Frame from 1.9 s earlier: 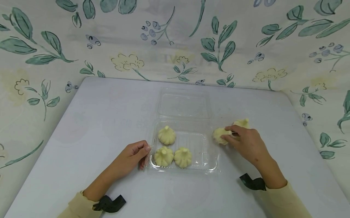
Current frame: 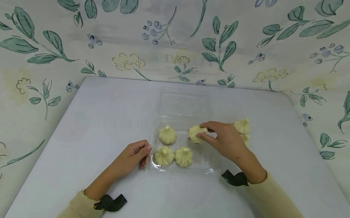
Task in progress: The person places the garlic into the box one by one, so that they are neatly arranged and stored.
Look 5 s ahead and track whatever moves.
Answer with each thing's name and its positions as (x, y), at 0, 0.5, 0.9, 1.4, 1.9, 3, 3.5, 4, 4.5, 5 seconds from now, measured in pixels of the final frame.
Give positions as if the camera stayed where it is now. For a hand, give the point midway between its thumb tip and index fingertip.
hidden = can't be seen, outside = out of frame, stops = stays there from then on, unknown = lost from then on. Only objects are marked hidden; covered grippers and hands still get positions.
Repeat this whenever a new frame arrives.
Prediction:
white garlic bulb: (196, 134) (189, 136) (187, 137) stops
right hand: (195, 133) (189, 134) (185, 135) (184, 136) (184, 137) (198, 137) (212, 136) (227, 137) (234, 137) (238, 137)

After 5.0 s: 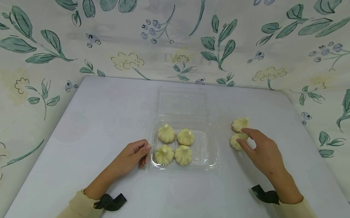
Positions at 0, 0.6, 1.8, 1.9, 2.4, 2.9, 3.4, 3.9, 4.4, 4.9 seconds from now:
white garlic bulb: (238, 142) (238, 142) (238, 142) (238, 143) (238, 143) (237, 141) (234, 140) (223, 139) (209, 138) (200, 137)
right hand: (237, 136) (238, 137) (238, 140) (239, 140) (238, 140) (238, 139) (234, 138) (223, 138) (208, 137) (198, 135)

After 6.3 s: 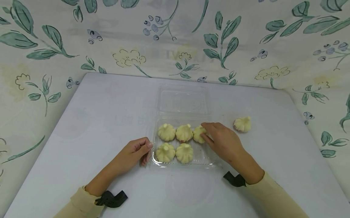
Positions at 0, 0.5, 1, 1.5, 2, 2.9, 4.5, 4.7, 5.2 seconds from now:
right hand: (198, 131) (199, 131) (209, 128) (225, 124) (235, 121) (242, 119) (240, 120) stops

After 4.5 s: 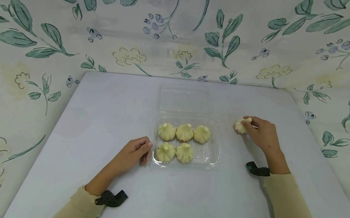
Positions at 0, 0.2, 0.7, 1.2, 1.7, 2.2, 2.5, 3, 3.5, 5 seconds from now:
white garlic bulb: (241, 126) (241, 125) (241, 126) (240, 127) (232, 130) (220, 139) (214, 142) (206, 148) (203, 151) (203, 153)
right hand: (241, 119) (241, 119) (240, 120) (239, 121) (230, 124) (218, 134) (213, 138) (204, 145) (200, 147) (199, 150)

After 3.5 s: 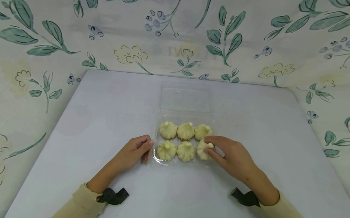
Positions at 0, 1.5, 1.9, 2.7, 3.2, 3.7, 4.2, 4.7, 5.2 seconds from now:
left hand: (148, 148) (148, 149) (146, 145) (145, 101) (153, 96) (155, 96) (154, 91) (153, 93) (152, 98)
right hand: (202, 146) (200, 149) (203, 146) (219, 105) (212, 100) (211, 101) (214, 97) (218, 98) (221, 102)

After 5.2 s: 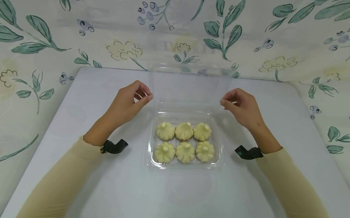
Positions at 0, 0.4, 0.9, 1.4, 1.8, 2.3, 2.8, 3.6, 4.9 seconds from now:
clear plastic clamshell box: (185, 130) (185, 131) (185, 135) (185, 137) (185, 139) (185, 141) (185, 141) (185, 142) (187, 134)
left hand: (146, 96) (146, 102) (144, 112) (144, 120) (141, 125) (144, 139) (146, 152) (147, 155) (152, 147)
right hand: (220, 100) (222, 106) (222, 114) (223, 124) (221, 130) (219, 140) (218, 149) (217, 153) (220, 147)

